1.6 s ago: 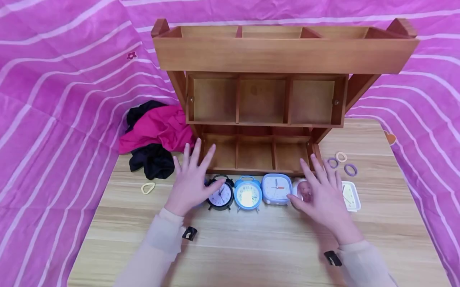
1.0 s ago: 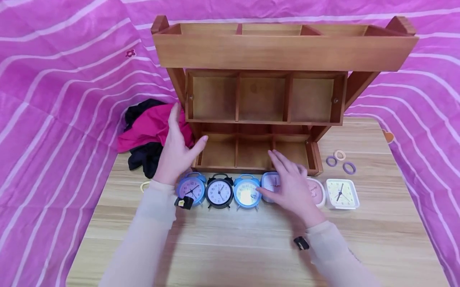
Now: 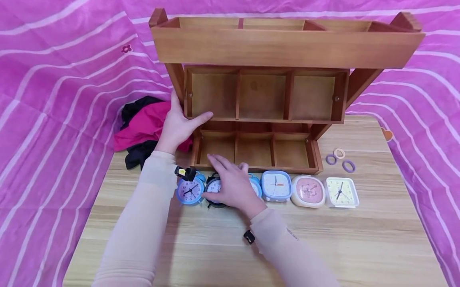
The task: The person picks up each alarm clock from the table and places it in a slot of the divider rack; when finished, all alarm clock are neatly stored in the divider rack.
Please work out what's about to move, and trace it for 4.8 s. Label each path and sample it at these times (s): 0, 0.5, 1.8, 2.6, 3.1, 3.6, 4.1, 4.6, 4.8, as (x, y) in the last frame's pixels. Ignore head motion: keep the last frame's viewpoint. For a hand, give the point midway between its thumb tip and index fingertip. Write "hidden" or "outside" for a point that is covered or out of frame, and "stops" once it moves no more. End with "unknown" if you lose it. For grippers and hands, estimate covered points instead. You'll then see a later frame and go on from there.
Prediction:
round blue alarm clock with red numerals: (190, 190) (189, 189) (186, 191) (210, 157) (216, 147) (216, 149) stops
right hand: (201, 176) (184, 185) (183, 194) (205, 157) (211, 147) (211, 149) (212, 150) (213, 157) (212, 169)

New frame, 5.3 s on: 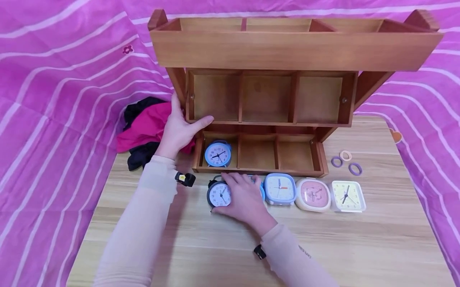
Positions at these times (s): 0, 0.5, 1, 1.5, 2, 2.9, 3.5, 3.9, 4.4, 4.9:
black twin-bell alarm clock: (221, 195) (220, 195) (220, 195) (224, 185) (244, 157) (255, 151) (257, 153) stops
right hand: (213, 192) (213, 198) (212, 196) (217, 186) (237, 157) (250, 150) (252, 153) (252, 154) (253, 156) (248, 179)

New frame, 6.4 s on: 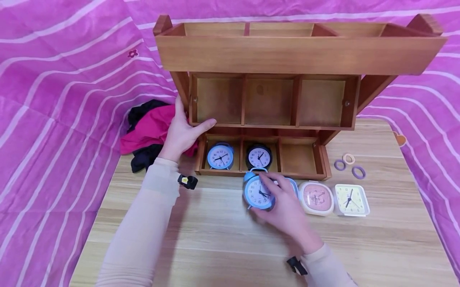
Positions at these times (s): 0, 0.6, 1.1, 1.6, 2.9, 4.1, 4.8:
light blue twin-bell alarm clock: (259, 192) (292, 175) (305, 158) (301, 158) stops
square periwinkle alarm clock: (288, 188) (288, 188) (288, 188) (288, 188) (288, 188) (277, 199) (270, 188)
right hand: (253, 192) (288, 176) (302, 158) (297, 157) (295, 159) (274, 199) (266, 187)

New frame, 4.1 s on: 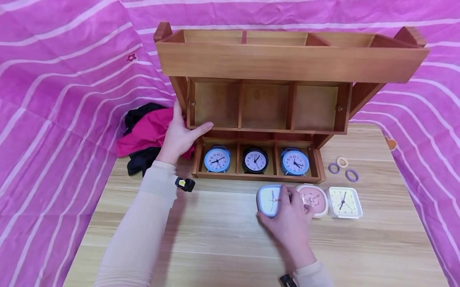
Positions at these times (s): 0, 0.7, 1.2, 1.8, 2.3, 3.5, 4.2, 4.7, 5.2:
square periwinkle alarm clock: (272, 200) (265, 190) (244, 132) (222, 99) (215, 100) (217, 106) stops
right hand: (270, 201) (262, 189) (239, 131) (219, 96) (210, 96) (222, 124) (297, 185) (307, 201) (306, 204)

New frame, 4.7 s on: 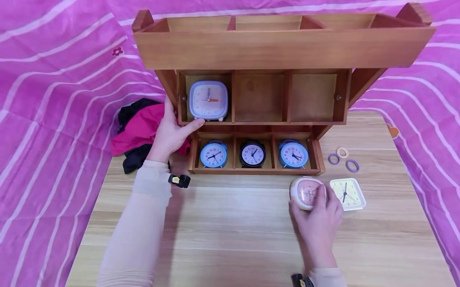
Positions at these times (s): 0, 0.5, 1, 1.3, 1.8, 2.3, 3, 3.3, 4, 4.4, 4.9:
pink rounded alarm clock: (308, 193) (308, 195) (311, 193) (316, 181) (306, 127) (267, 96) (261, 99) stops
right hand: (306, 195) (305, 198) (307, 196) (311, 185) (301, 130) (261, 98) (255, 97) (252, 97) (253, 100) (282, 125) (313, 175)

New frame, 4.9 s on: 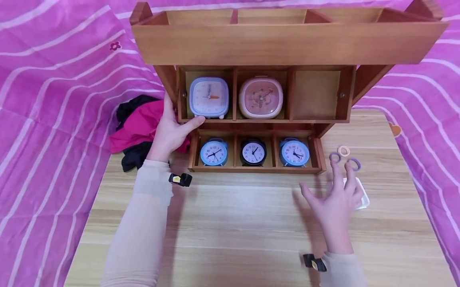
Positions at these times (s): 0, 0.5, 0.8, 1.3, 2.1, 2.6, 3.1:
white square alarm clock: (356, 194) (351, 193) (351, 194) (350, 193) (343, 128) (331, 98) (323, 96)
right hand: (316, 174) (341, 196) (346, 197) (343, 195) (332, 129) (319, 97) (312, 93)

